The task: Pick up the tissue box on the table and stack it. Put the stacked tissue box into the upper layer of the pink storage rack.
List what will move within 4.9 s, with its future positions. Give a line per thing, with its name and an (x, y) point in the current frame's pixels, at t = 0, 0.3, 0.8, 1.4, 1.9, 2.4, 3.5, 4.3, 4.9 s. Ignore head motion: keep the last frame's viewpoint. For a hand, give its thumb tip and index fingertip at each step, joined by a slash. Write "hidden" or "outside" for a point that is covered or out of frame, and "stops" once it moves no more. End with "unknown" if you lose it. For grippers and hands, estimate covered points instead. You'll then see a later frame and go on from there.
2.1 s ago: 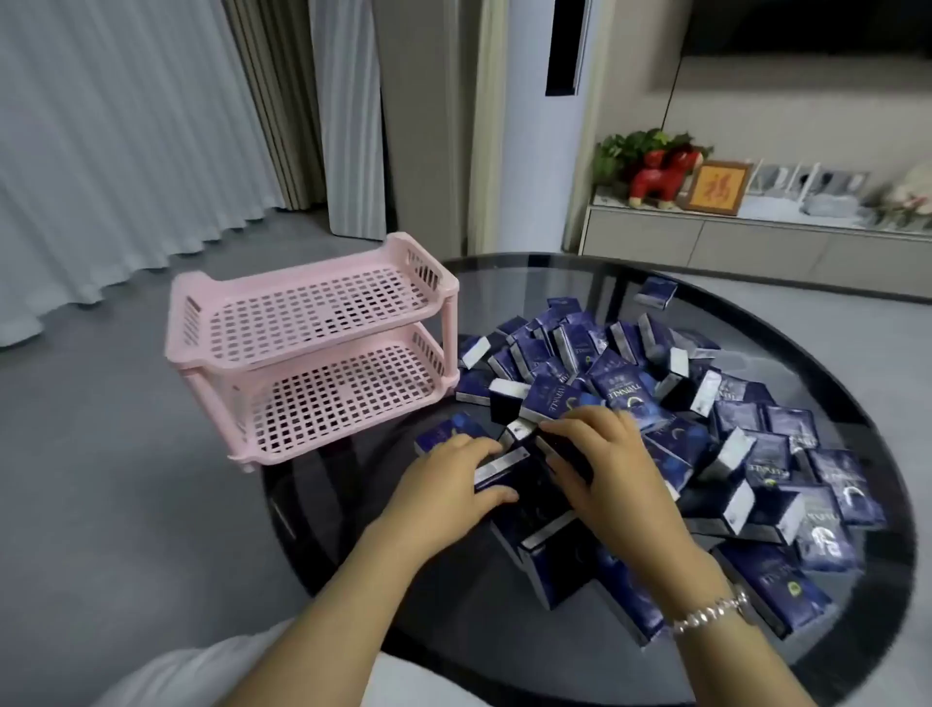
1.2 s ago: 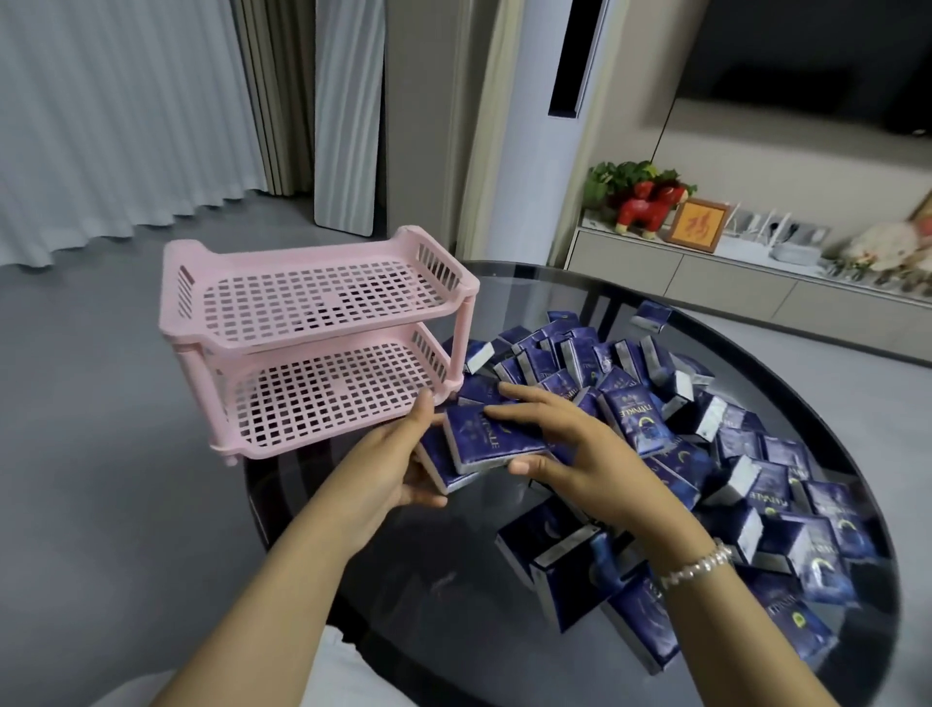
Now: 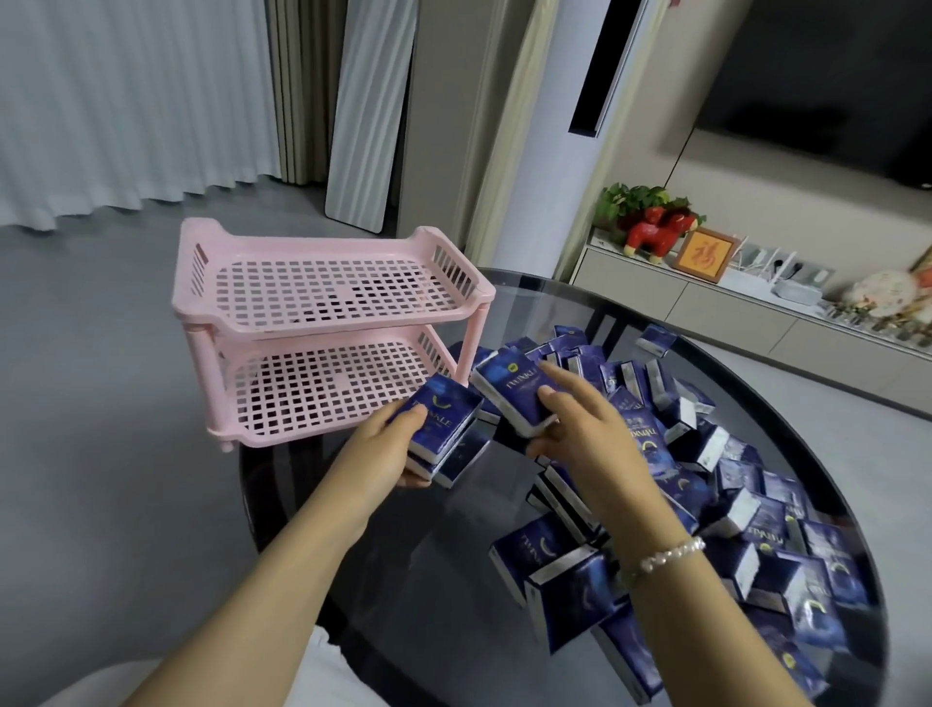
blue tissue pack: (433, 455) (437, 444) (377, 423) (384, 432) (436, 301) (416, 215) (431, 215) (423, 215) (423, 215)
blue tissue pack: (441, 415) (432, 394) (383, 420) (391, 450) (445, 316) (422, 227) stops
blue tissue pack: (515, 388) (477, 394) (416, 433) (394, 481) (454, 371) (427, 268) stops
left hand: (423, 405)/(436, 407) (432, 393)/(434, 366) (422, 452)/(404, 405) (398, 497)/(342, 408) (468, 380)/(423, 251) (429, 262)/(399, 194) (439, 261)/(429, 196) (450, 301)/(457, 274) (480, 462)/(440, 426)
right hand: (539, 390)/(532, 363) (481, 408)/(459, 418) (421, 420)/(423, 388) (409, 498)/(398, 420) (470, 355)/(446, 282) (472, 259)/(479, 241) (475, 277)/(474, 255) (510, 325)/(502, 312) (559, 455)/(551, 425)

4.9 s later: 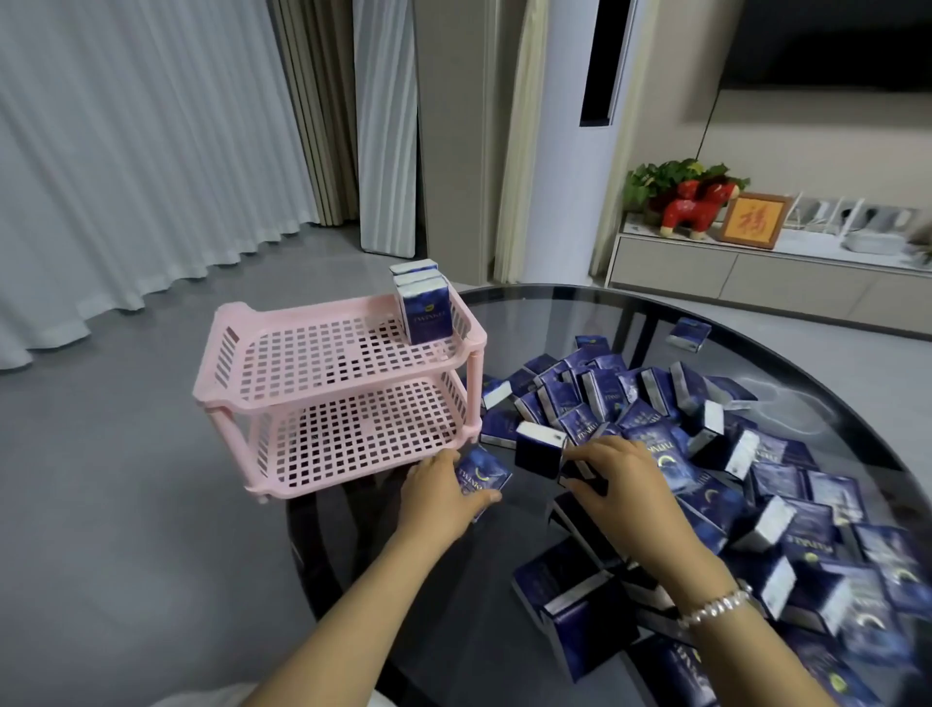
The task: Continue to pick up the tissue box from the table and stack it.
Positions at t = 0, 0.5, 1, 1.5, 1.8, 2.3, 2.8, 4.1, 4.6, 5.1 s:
blue tissue pack: (481, 472) (486, 460) (482, 463) (490, 474) (477, 473) (476, 475) (469, 468) (485, 478) (463, 467) (440, 458)
blue tissue pack: (540, 449) (539, 448) (551, 414) (512, 441) (506, 456) (505, 461) (501, 459) (491, 468) (472, 462) (450, 451)
blue tissue pack: hidden hidden (583, 492) (583, 492) (583, 492) (577, 493) (560, 450) (518, 479) (507, 466) (484, 454)
blue tissue pack: hidden hidden hidden hidden hidden hidden (590, 517) (590, 517) (572, 499) (560, 464)
left hand: (499, 490)/(461, 458) (494, 450)/(483, 441) (480, 453)/(470, 439) (501, 452)/(492, 427) (503, 456)/(498, 436) (502, 458)/(497, 440) (504, 457)/(497, 440) (524, 477)/(515, 453) (508, 472)/(491, 441) (484, 460)/(467, 432)
right hand: (569, 480)/(560, 451) (545, 448)/(555, 409) (561, 407)/(573, 380) (521, 447)/(531, 447) (585, 450)/(584, 435) (568, 499)/(590, 466) (577, 444)/(573, 425) (510, 432)/(505, 418) (566, 516)/(578, 463) (550, 452)/(559, 423)

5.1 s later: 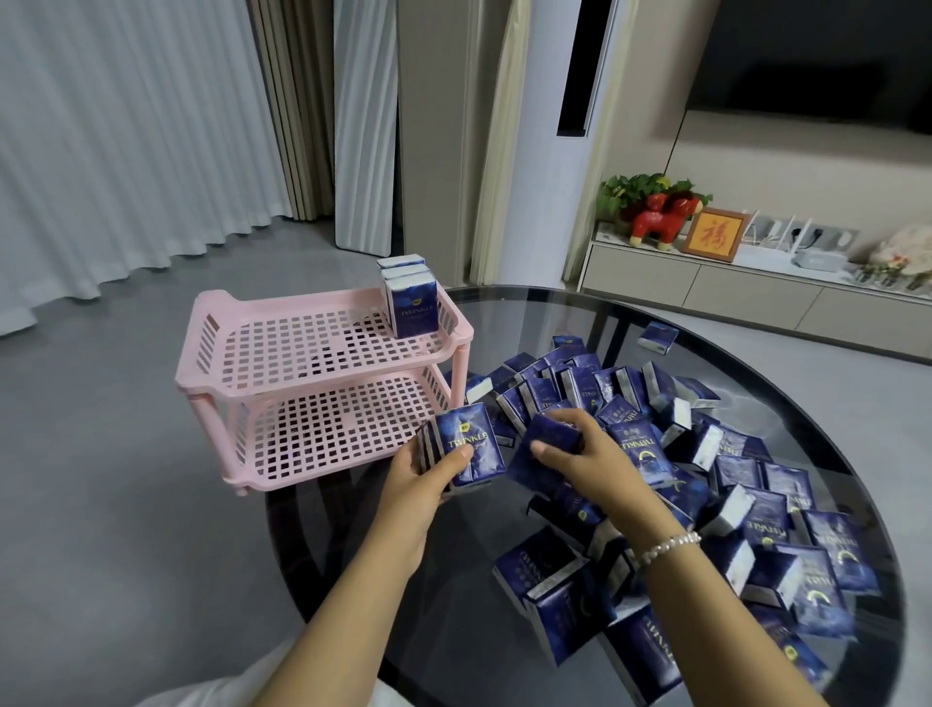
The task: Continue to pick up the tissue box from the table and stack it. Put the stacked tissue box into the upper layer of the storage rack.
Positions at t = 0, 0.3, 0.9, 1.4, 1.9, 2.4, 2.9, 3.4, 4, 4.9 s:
blue tissue pack: (427, 449) (425, 447) (414, 447) (415, 453) (420, 452) (429, 337) (408, 245) (404, 248) (406, 254) (414, 269)
blue tissue pack: (435, 443) (435, 441) (424, 444) (420, 470) (427, 467) (436, 350) (413, 253) (405, 261) (417, 265) (416, 281)
blue tissue pack: (470, 445) (472, 441) (434, 441) (425, 488) (433, 484) (445, 365) (418, 262) (408, 274) (419, 278) (417, 294)
blue tissue pack: (545, 453) (542, 420) (467, 446) (434, 524) (440, 516) (454, 415) (429, 304) (420, 311) (422, 316) (424, 331)
left hand: (470, 451)/(453, 425) (479, 449)/(453, 422) (471, 452)/(441, 420) (434, 548)/(400, 438) (445, 538)/(406, 431) (459, 436)/(437, 333) (427, 314)/(415, 257) (421, 316)/(373, 240) (424, 322)/(389, 234) (418, 294)/(395, 256)
right hand: (533, 443)/(541, 417) (544, 416)/(553, 394) (471, 451)/(493, 452) (454, 543)/(419, 451) (450, 531)/(426, 447) (468, 410)/(438, 330) (440, 295)/(421, 252) (424, 300)/(419, 223) (430, 313)/(415, 252) (438, 292)/(421, 267)

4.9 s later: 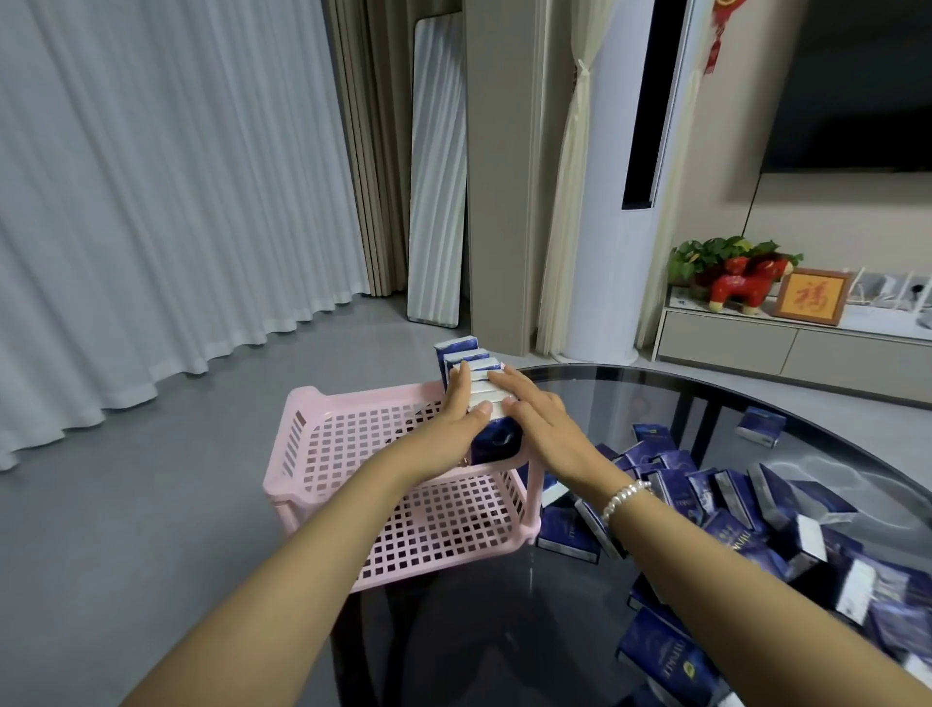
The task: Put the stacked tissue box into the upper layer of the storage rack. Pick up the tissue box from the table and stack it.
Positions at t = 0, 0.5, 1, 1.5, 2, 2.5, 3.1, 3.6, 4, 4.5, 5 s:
blue tissue pack: outside outside outside outside outside outside (571, 641) (537, 633) (528, 621) (475, 623) (459, 612)
pair of blue tissue packs: hidden hidden hidden outside outside outside outside (651, 643) (591, 634) (515, 647) (466, 673)
left hand: (489, 398)/(465, 357) (475, 364)/(478, 346) (473, 367)/(476, 348) (575, 533)/(592, 511) outside/(654, 693) outside/(632, 672) (570, 656)/(554, 615) (533, 641)/(515, 597) (525, 635)/(500, 575) (532, 657)/(518, 589) outside/(427, 582)
right hand: (510, 396)/(491, 368) (498, 399)/(488, 369) (512, 393)/(503, 361) (625, 530)/(600, 513) outside/(679, 681) outside/(743, 659) outside/(683, 655) (662, 626)/(668, 588) (608, 631)/(620, 651) (533, 630)/(539, 568) outside/(482, 596)

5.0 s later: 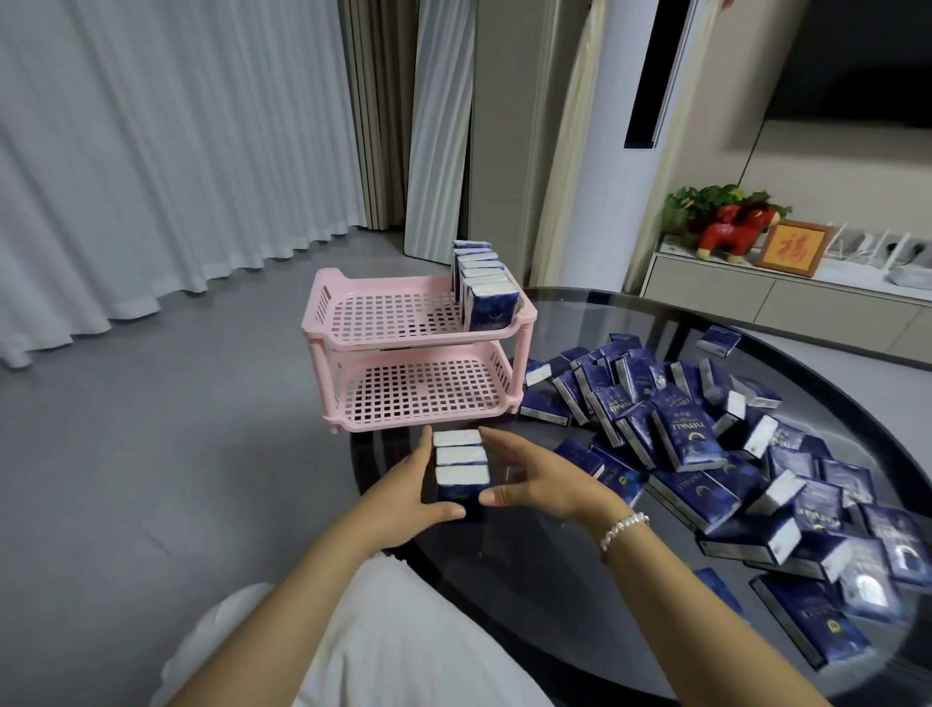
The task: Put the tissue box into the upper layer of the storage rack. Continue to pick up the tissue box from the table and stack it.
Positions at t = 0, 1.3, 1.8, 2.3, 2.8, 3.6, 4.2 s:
blue tissue pack: (457, 439) (423, 250) (434, 248) stops
pair of blue tissue packs: (462, 472) (431, 289) (438, 283) stops
blue tissue pack: (578, 459) (578, 459) (578, 459) (578, 459) (578, 459) (560, 458) (525, 444)
blue tissue pack: (617, 475) hidden hidden hidden hidden (605, 462) (586, 478)
left hand: (468, 507)/(433, 417) (436, 288)/(413, 255) (445, 284)/(436, 249) (434, 268)/(415, 240) (520, 368)/(538, 357) (562, 473)/(556, 443) (526, 424)/(522, 418)
right hand: (478, 499)/(476, 428) (484, 278)/(474, 266) (485, 280)/(474, 267) (495, 275)/(489, 256) (578, 386)/(561, 371) (614, 482)/(608, 451) (583, 502)/(599, 472)

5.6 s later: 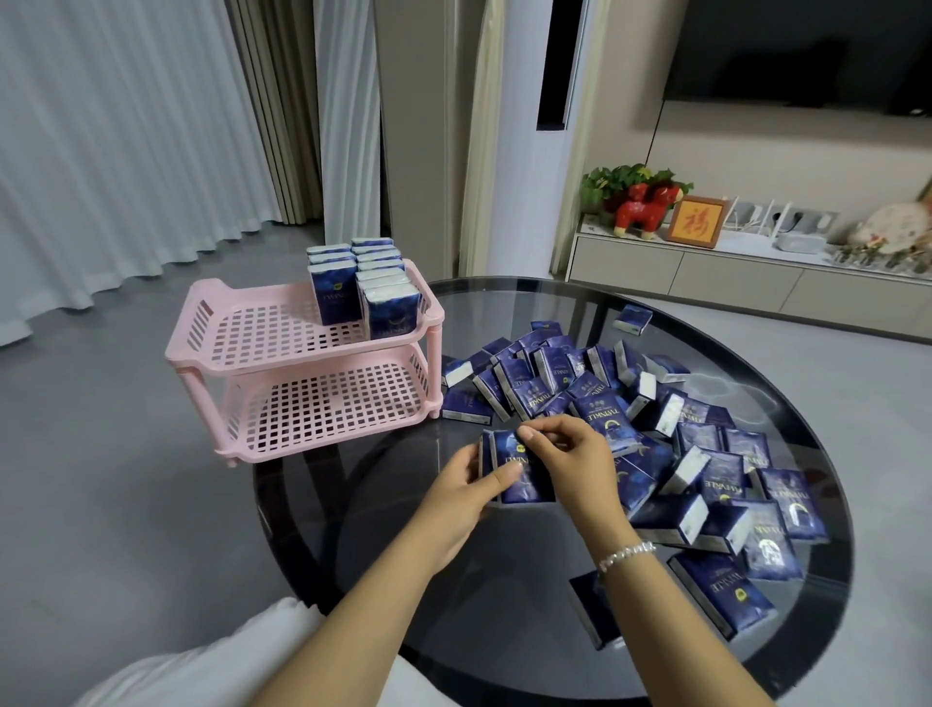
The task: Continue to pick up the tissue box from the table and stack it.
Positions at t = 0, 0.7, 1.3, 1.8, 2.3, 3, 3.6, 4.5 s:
blue tissue pack: (491, 465) (503, 437) (491, 447) (505, 493) (503, 498) (448, 438) (433, 434) (380, 441)
blue tissue pack: (521, 465) (527, 437) (514, 442) (507, 453) (509, 489) (454, 431) (438, 428) (386, 434)
blue tissue pack: (604, 421) (603, 419) (587, 408) (544, 446) (514, 454) (483, 431) (464, 428) (394, 428)
blue tissue pack: hidden hidden hidden hidden (591, 393) (522, 386) (520, 374) (423, 434)
left hand: (516, 468)/(509, 444) (525, 436)/(527, 424) (512, 444)/(510, 422) (509, 442)/(496, 412) (514, 448)/(503, 421) (481, 430)/(462, 406) (469, 427)/(439, 398) (419, 443)/(410, 407)
right hand: (518, 427)/(521, 428) (599, 415)/(632, 388) (582, 414)/(607, 392) (545, 414)/(543, 379) (513, 417)/(506, 401) (503, 409)/(507, 373) (538, 353)/(528, 353) (423, 433)/(409, 423)

